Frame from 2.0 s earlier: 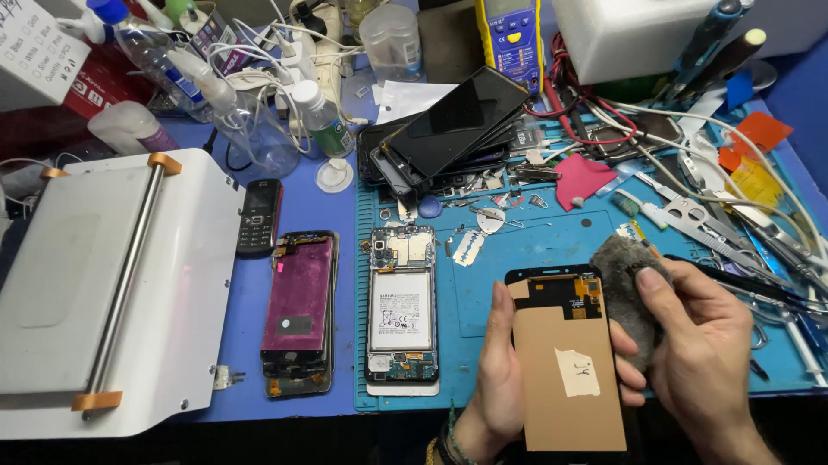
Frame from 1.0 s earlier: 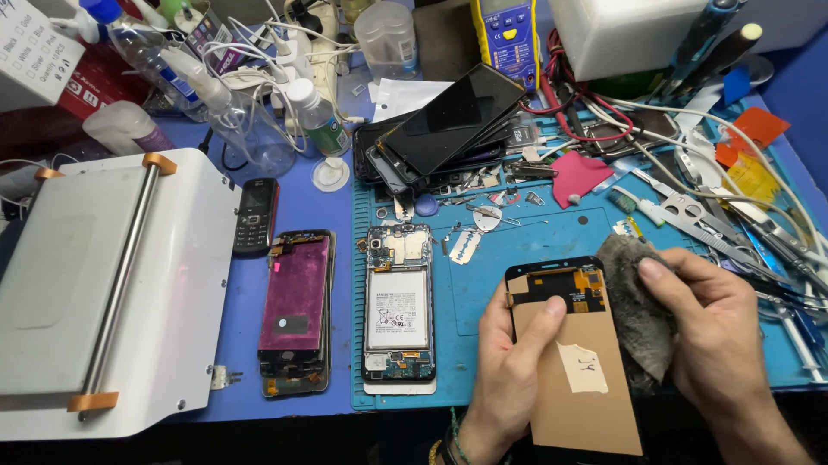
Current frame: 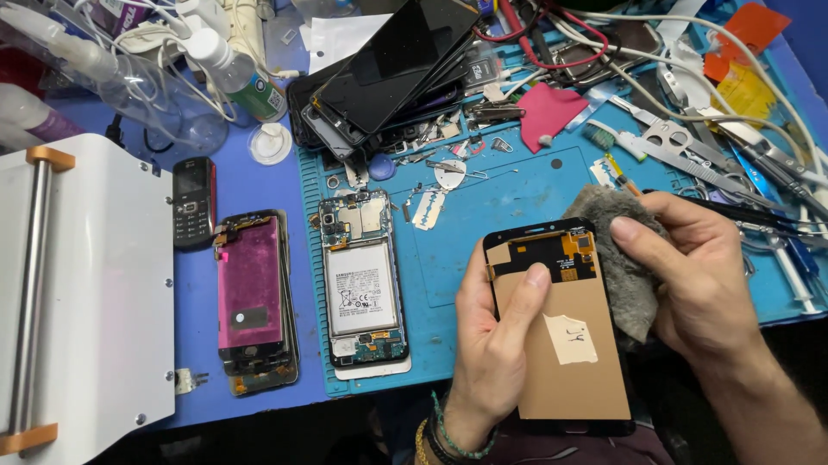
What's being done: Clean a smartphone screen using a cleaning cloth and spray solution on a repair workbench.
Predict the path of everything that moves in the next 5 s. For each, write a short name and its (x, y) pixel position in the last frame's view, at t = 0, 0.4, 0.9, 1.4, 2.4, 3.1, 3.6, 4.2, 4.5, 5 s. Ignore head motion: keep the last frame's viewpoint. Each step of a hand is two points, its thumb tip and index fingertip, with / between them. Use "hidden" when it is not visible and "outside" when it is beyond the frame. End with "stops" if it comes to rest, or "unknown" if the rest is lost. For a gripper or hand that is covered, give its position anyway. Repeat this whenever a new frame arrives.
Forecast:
phone screen panel with tan backing and gold front: (559, 325) (556, 326) (560, 326) (558, 322) (541, 310) (552, 318) (553, 319) (561, 334) stops
grey cleaning cloth: (625, 258) (624, 262) (618, 258) (619, 259) (601, 262) (618, 261) (616, 256) (619, 246) stops
left hand: (539, 276)/(541, 236) (540, 277)/(544, 240) (552, 281)/(553, 251) (544, 278)/(540, 229) (512, 266)/(507, 228) (539, 277)/(533, 241) (544, 280)/(539, 249) (548, 285)/(546, 245) (548, 285)/(546, 239) (549, 288)/(544, 245)
right hand: (624, 233)/(616, 216) (626, 227)/(616, 217) (604, 237)/(588, 232) (599, 245)/(593, 243) (603, 233)/(586, 222) (596, 252)/(594, 246) (598, 245)/(597, 239) (602, 238)/(595, 230) (600, 240)/(598, 233) (602, 246)/(598, 242)

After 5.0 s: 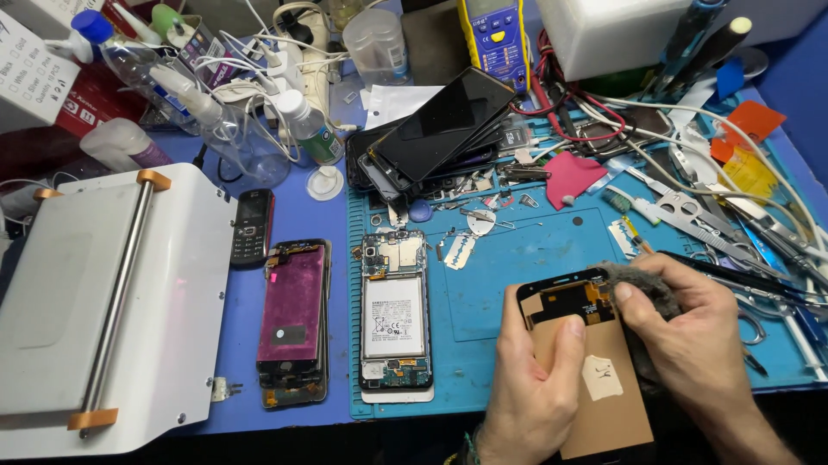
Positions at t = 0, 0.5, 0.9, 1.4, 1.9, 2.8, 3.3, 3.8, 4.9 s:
phone screen panel with tan backing and gold front: (586, 369) (584, 369) (541, 339) (582, 367) (522, 337) (559, 353) (513, 335) (574, 358) (567, 324)
grey cleaning cloth: (643, 300) (639, 298) (613, 320) (641, 299) (609, 326) (626, 311) (605, 328) (635, 292) (638, 302)
left hand: (574, 327)/(571, 288) (574, 325)/(569, 288) (505, 304)/(494, 276) (574, 325)/(565, 288) (485, 314)/(447, 278) (547, 320)/(533, 294) (471, 311)/(446, 275) (570, 320)/(557, 289) (591, 343)/(581, 320)
right hand: (622, 297)/(619, 293) (620, 294)/(619, 288) (593, 329)/(591, 329) (620, 297)/(620, 293) (595, 341)/(592, 342) (604, 319)/(601, 320) (587, 343)/(584, 340) (613, 293)/(613, 290) (621, 307)/(620, 308)

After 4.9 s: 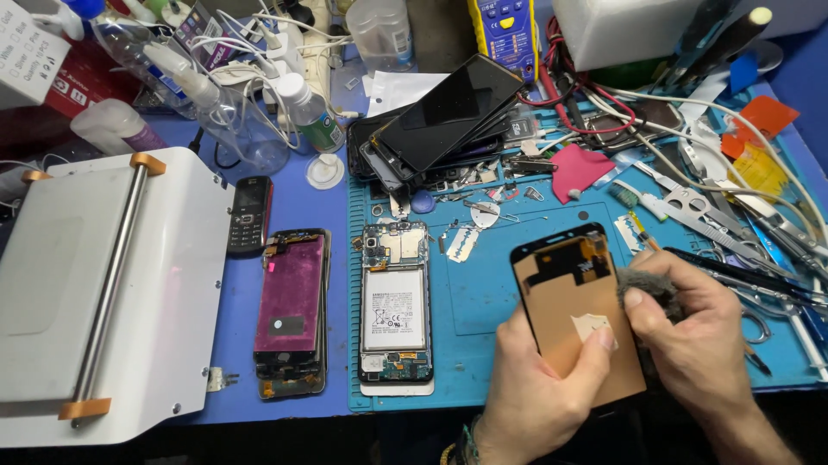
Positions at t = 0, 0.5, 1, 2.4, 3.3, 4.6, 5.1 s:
phone screen panel with tan backing and gold front: (578, 319) (500, 296) (584, 321) (570, 316) (554, 313) (501, 296) (508, 297)
grey cleaning cloth: (648, 297) (614, 320) (654, 297) (641, 298) (633, 310) (617, 319) (610, 315)
left hand: (603, 339)/(592, 315) (515, 301)/(504, 282) (608, 341)/(597, 318) (593, 336)/(586, 305) (581, 332)/(571, 306) (514, 297)/(487, 258) (522, 303)/(485, 257)
right hand: (630, 302)/(629, 303) (598, 329)/(595, 333) (634, 298)/(629, 296) (623, 308)/(621, 307) (615, 320)/(617, 324) (622, 296)/(615, 285) (597, 315)/(597, 315)

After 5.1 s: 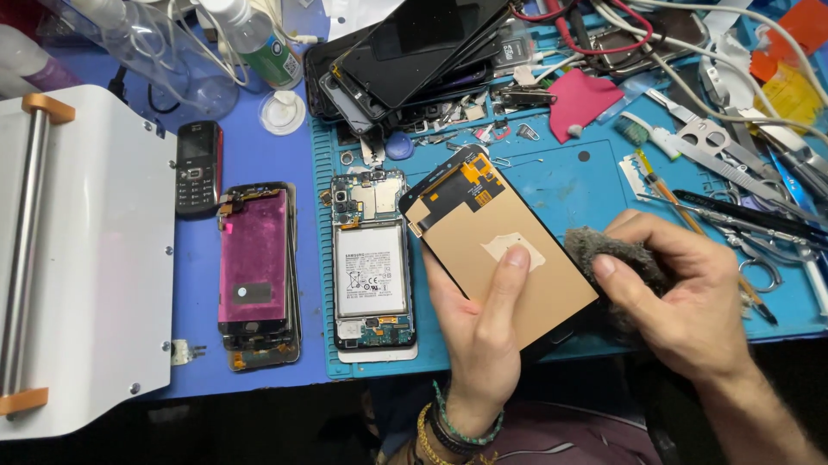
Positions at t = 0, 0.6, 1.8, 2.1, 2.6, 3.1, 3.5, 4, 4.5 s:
phone screen panel with tan backing and gold front: (501, 253) (592, 286) (551, 258) (562, 261) (545, 259) (553, 260) (548, 257) (552, 258) (573, 281)
grey cleaning cloth: (613, 269) (671, 242) (634, 257) (609, 244) (629, 253) (607, 247) (626, 251) (627, 256) (646, 253)
left hand: (517, 260)/(475, 207) (603, 318)/(603, 259) (576, 275)/(541, 216) (585, 284)/(567, 226) (562, 273)/(540, 220) (579, 281)/(554, 218) (566, 276)/(542, 220) (572, 278)/(545, 221) (596, 301)/(584, 241)
right hand: (599, 269)/(599, 269) (653, 240)/(654, 237) (635, 246)/(654, 221) (590, 257)/(592, 233) (623, 232)/(631, 211) (592, 262)/(585, 239) (619, 235)/(625, 213) (626, 240)/(637, 209) (632, 233)/(650, 227)

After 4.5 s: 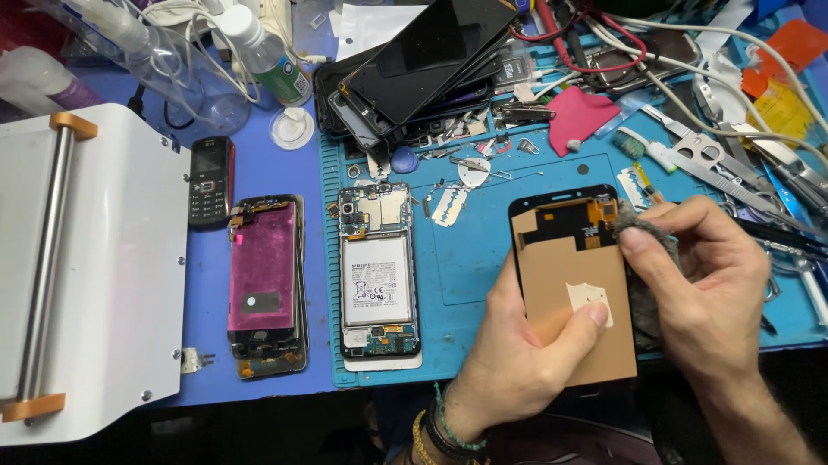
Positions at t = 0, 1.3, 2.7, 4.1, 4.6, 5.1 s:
phone screen panel with tan backing and gold front: (573, 293) (607, 319) (531, 214) (526, 276) (540, 290) (505, 272)
grey cleaning cloth: (646, 265) (669, 256) (646, 271) (654, 252) (656, 246) (645, 268)
left hand: (595, 313)/(583, 254) (619, 342)/(621, 286) (529, 299)/(531, 244) (584, 301)/(585, 277) (598, 314)/(595, 288) (568, 281)/(570, 253)
right hand: (632, 245)/(649, 240) (683, 224)/(673, 207) (657, 232)/(655, 240) (635, 239)/(641, 243) (645, 242)/(649, 241) (635, 253)/(644, 268)

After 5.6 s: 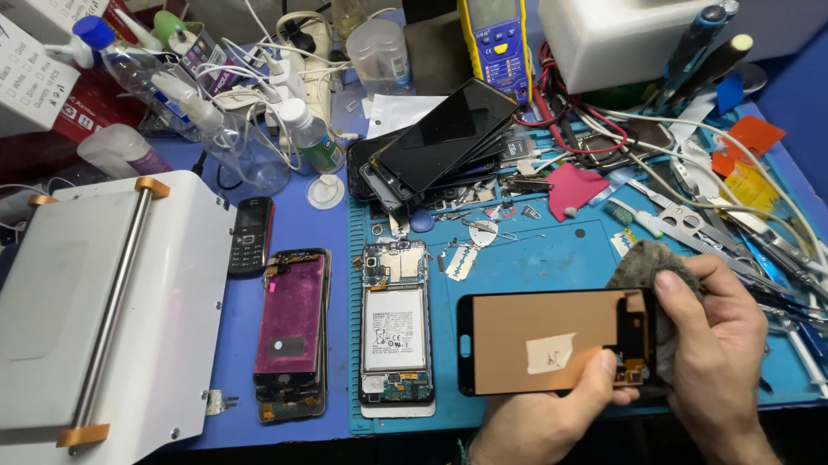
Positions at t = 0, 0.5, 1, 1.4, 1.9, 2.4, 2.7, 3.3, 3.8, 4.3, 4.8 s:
phone screen panel with tan backing and gold front: (555, 342) (540, 338) (516, 352) (475, 344) (566, 345) (545, 332) (543, 339) (545, 342) (545, 347) (539, 351) (539, 351)
grey cleaning cloth: (651, 297) (646, 306) (624, 318) (617, 321) (627, 302) (721, 314) (711, 313) (707, 311) (699, 316) (613, 408) (599, 402)
left hand: (607, 367)/(609, 340) (597, 358)/(598, 337) (560, 355)/(523, 263) (471, 341)/(477, 259) (623, 382)/(576, 263) (638, 376)/(548, 279) (641, 390)/(561, 301) (637, 388)/(568, 311) (619, 362)/(571, 306) (620, 418)/(597, 383) (583, 384)/(587, 380)
right hand: (668, 282)/(661, 284) (652, 284)/(645, 287) (618, 299)/(614, 295) (617, 296)/(615, 293) (624, 298)/(620, 293) (802, 307)/(787, 274) (781, 297)/(775, 281) (780, 293)/(775, 275) (781, 290)/(751, 297) (646, 384)/(610, 377) (671, 393)/(610, 357)

